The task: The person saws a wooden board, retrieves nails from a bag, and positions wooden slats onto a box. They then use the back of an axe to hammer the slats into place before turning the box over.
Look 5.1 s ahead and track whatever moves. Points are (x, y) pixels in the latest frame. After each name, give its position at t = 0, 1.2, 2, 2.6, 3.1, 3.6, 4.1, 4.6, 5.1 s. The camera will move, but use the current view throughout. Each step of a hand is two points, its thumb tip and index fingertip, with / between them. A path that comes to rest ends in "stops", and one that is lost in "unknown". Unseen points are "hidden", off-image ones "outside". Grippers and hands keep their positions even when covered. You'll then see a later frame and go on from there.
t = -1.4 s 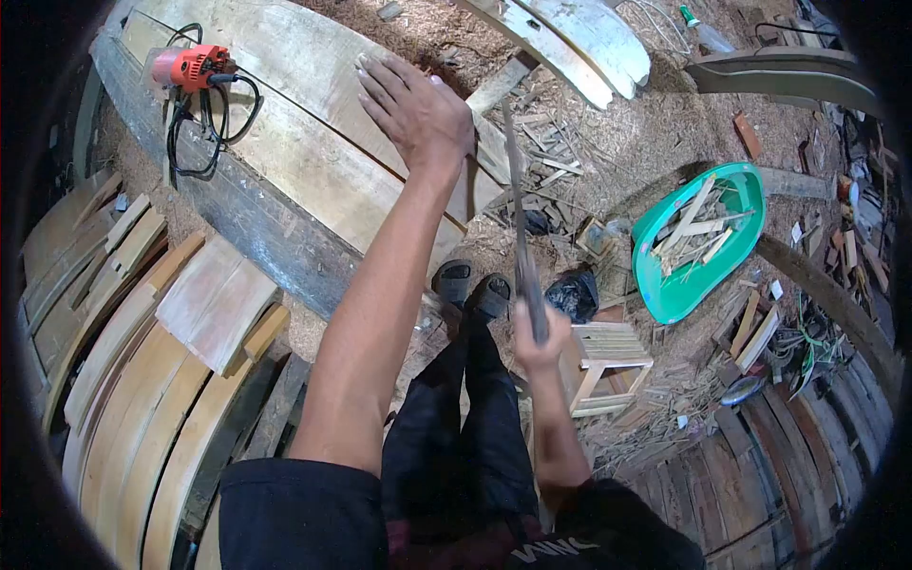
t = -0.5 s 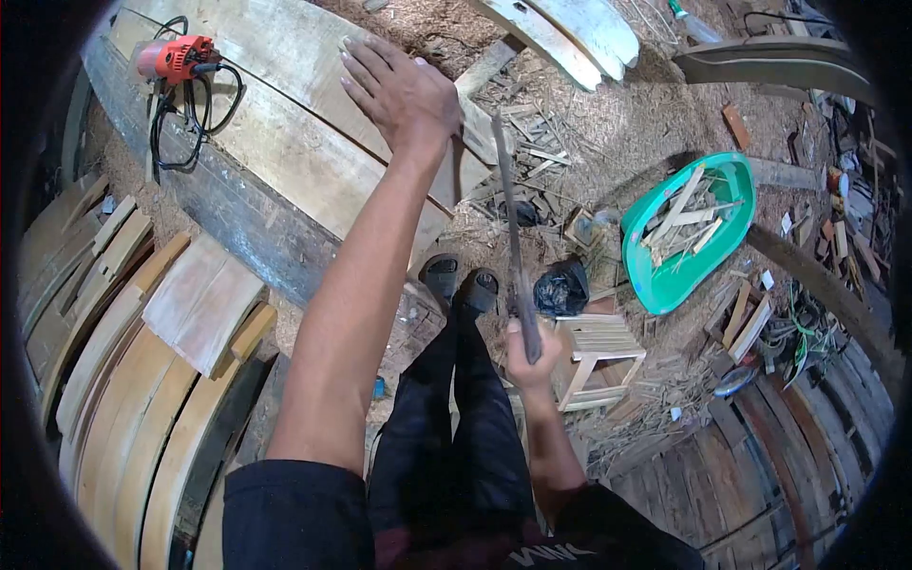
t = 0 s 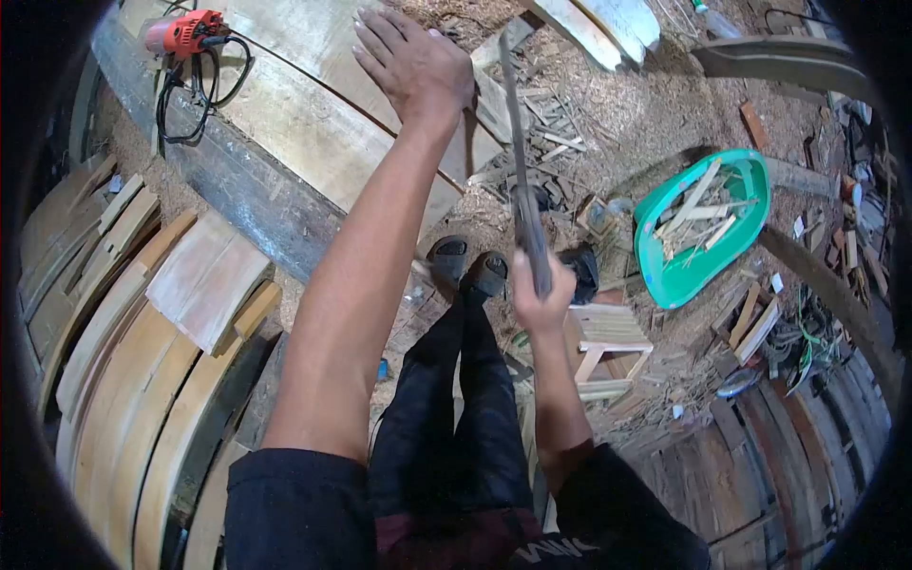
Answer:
hand saw: (522, 178) (525, 154) (526, 217) (531, 197) (526, 145) (534, 209) (525, 133) (533, 180) (578, 222)
thin wooden slat: hidden (488, 95) (489, 100) (487, 91) (487, 95) (487, 93) (486, 93) (485, 93) (468, 79)
right hand: (519, 253)/(521, 274) (528, 242)/(528, 261) (517, 290)/(524, 310) (525, 271)/(528, 293) (531, 218)/(534, 241) (532, 270)/(532, 289) (531, 213)/(535, 237) (540, 264)/(540, 274) (555, 301)/(555, 319)

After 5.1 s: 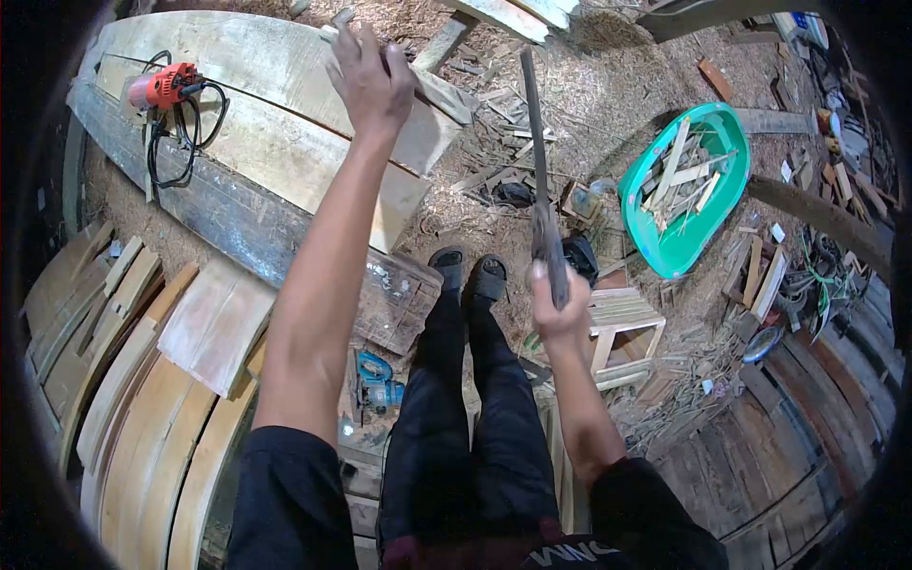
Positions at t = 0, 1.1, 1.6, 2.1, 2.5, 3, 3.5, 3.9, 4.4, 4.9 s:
hand saw: (542, 185) hidden hidden hidden hidden hidden hidden outside (534, 441) (551, 392)
thin wooden slat: (413, 80) hidden hidden outside outside hidden outside outside (527, 411) (568, 403)

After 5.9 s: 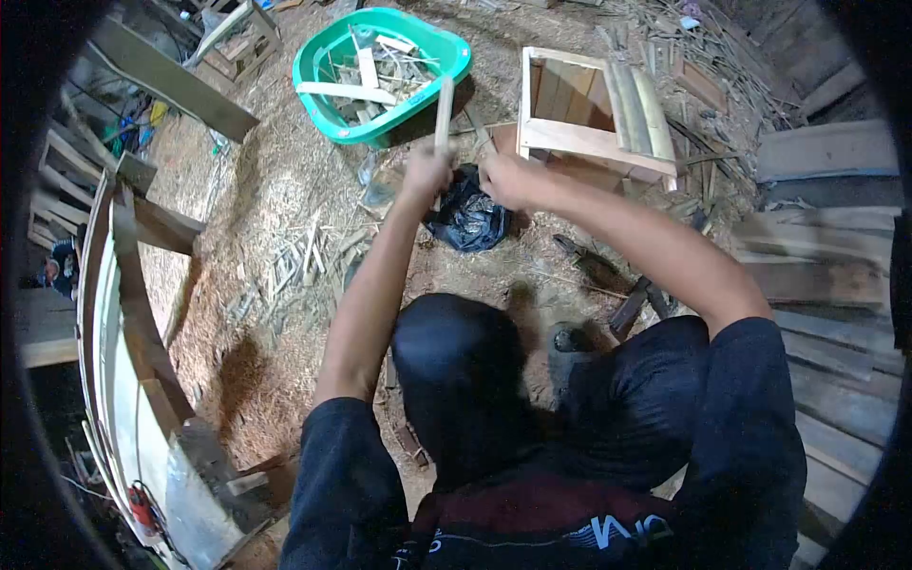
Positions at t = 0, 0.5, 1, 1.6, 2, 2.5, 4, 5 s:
thin wooden slat: (443, 125) (452, 182) (477, 205) (433, 187) (450, 191) (429, 190) (461, 220) (461, 217)
black plastic bag: (467, 211) (464, 204) (460, 210) (463, 214) (468, 212) (467, 232) stops
left hand: (454, 143)/(451, 158) (469, 208)/(458, 219) (471, 230)/(464, 218) (446, 209)/(445, 209) (463, 215)/(449, 213) (444, 217)/(438, 220) (467, 246)/(461, 244) (472, 241)/(459, 245)
right hand: (489, 188)/(497, 189) (492, 221)/(489, 217) (499, 228)/(491, 219) (496, 215)/(484, 212) (480, 213)/(478, 207) (483, 238)/(487, 235) (487, 250)/(487, 238) (503, 232)/(494, 220)

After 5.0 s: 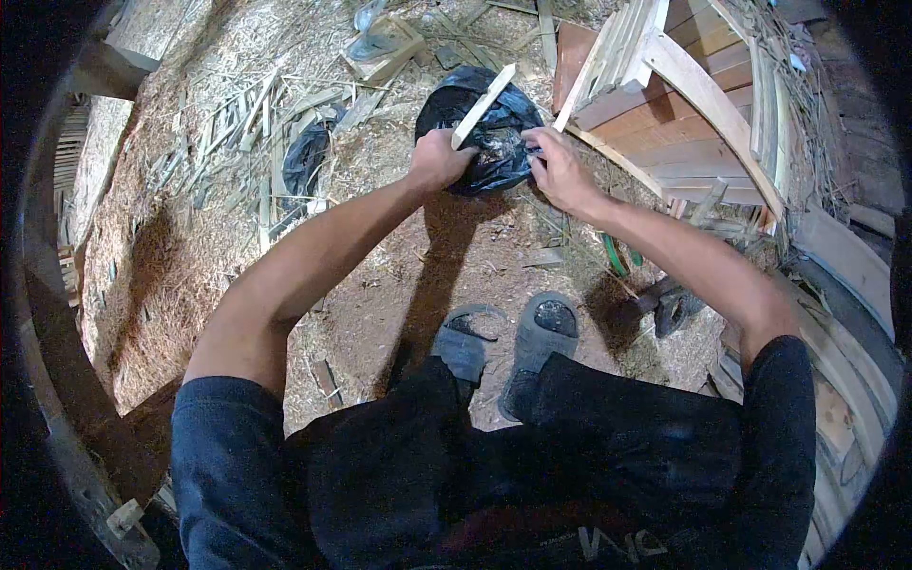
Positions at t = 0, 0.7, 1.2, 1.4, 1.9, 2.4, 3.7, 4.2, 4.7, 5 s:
thin wooden slat: (477, 113) (481, 111) (519, 126) (502, 111) (483, 103) (474, 62) (759, 94) (773, 92) stops
black plastic bag: (482, 131) (483, 131) (479, 128) (480, 131) (480, 131) (487, 152) stops
left hand: (481, 150)/(459, 148) (470, 153)/(455, 144) (492, 149)/(492, 136) (488, 142)/(486, 136) (475, 135)/(474, 133) (511, 101)/(514, 103) (738, 78)/(721, 68) (757, 82)/(741, 74) (755, 85)/(743, 74) (755, 94)/(742, 79)
right hand: (531, 156)/(526, 136) (542, 167)/(531, 137) (524, 151)/(522, 133) (524, 141)/(526, 130) (526, 135)/(525, 128) (534, 102)/(526, 106) (772, 92)/(767, 103) (760, 148)/(766, 127) (759, 156)/(769, 126) (759, 169)/(771, 132)

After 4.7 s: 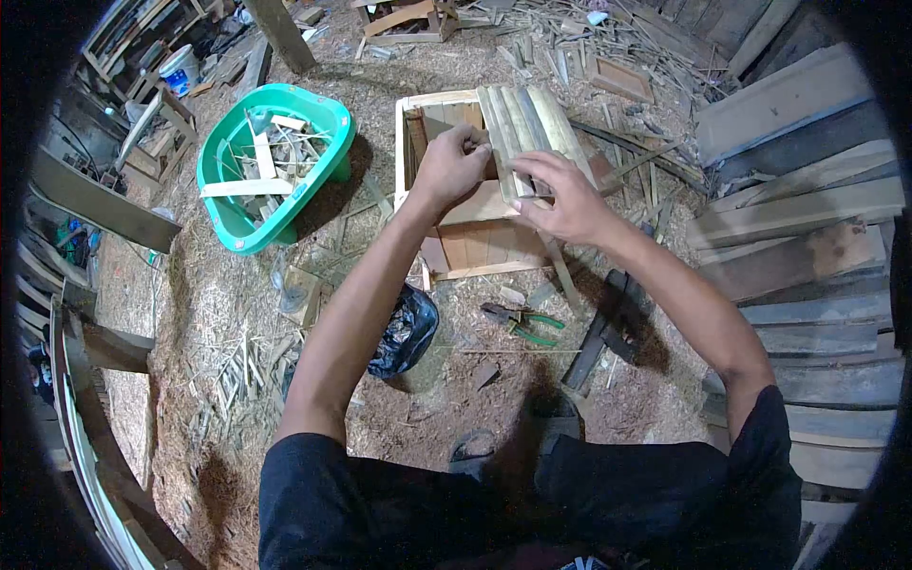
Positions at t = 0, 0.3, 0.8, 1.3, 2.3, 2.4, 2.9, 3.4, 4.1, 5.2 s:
left hand: (487, 148)/(482, 145) (492, 155)/(483, 151) (497, 157)/(485, 153) (498, 157)/(487, 151) (492, 156)/(484, 151) (493, 156)/(486, 153) (494, 152)/(487, 145) (496, 159)/(488, 153) (494, 159)/(489, 150) (533, 309)/(529, 307)
right hand: (519, 204)/(513, 170) (530, 209)/(516, 173) (525, 207)/(517, 193) (524, 207)/(520, 196) (546, 196)/(521, 188) (549, 194)/(522, 188) (546, 169)/(536, 165) (534, 176)/(532, 170) (524, 178)/(527, 170) (574, 300)/(576, 295)

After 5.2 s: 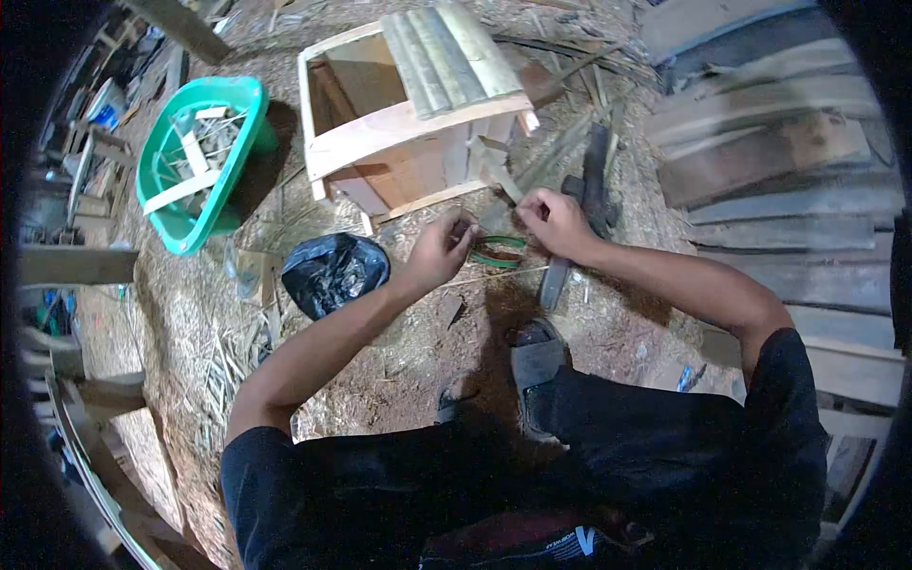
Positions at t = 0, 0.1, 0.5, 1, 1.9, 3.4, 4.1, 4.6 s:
axe with wooden handle: (559, 268) (559, 268) (559, 268) (589, 246) (606, 149) (443, 83) (402, 54) (372, 67)
left hand: (478, 228)/(474, 228) (504, 232)/(499, 231) (556, 235)/(553, 230) (548, 241)/(552, 249) (413, 90)/(413, 87) (417, 101)/(411, 98) (417, 111)/(415, 104) (415, 112)/(417, 101)
right hand: (523, 211)/(525, 206) (551, 209)/(554, 207) (568, 262)/(580, 253) (560, 269)/(574, 233) (588, 153)/(591, 132) (479, 131)/(494, 102) (503, 132)/(511, 76) (497, 119)/(498, 84)

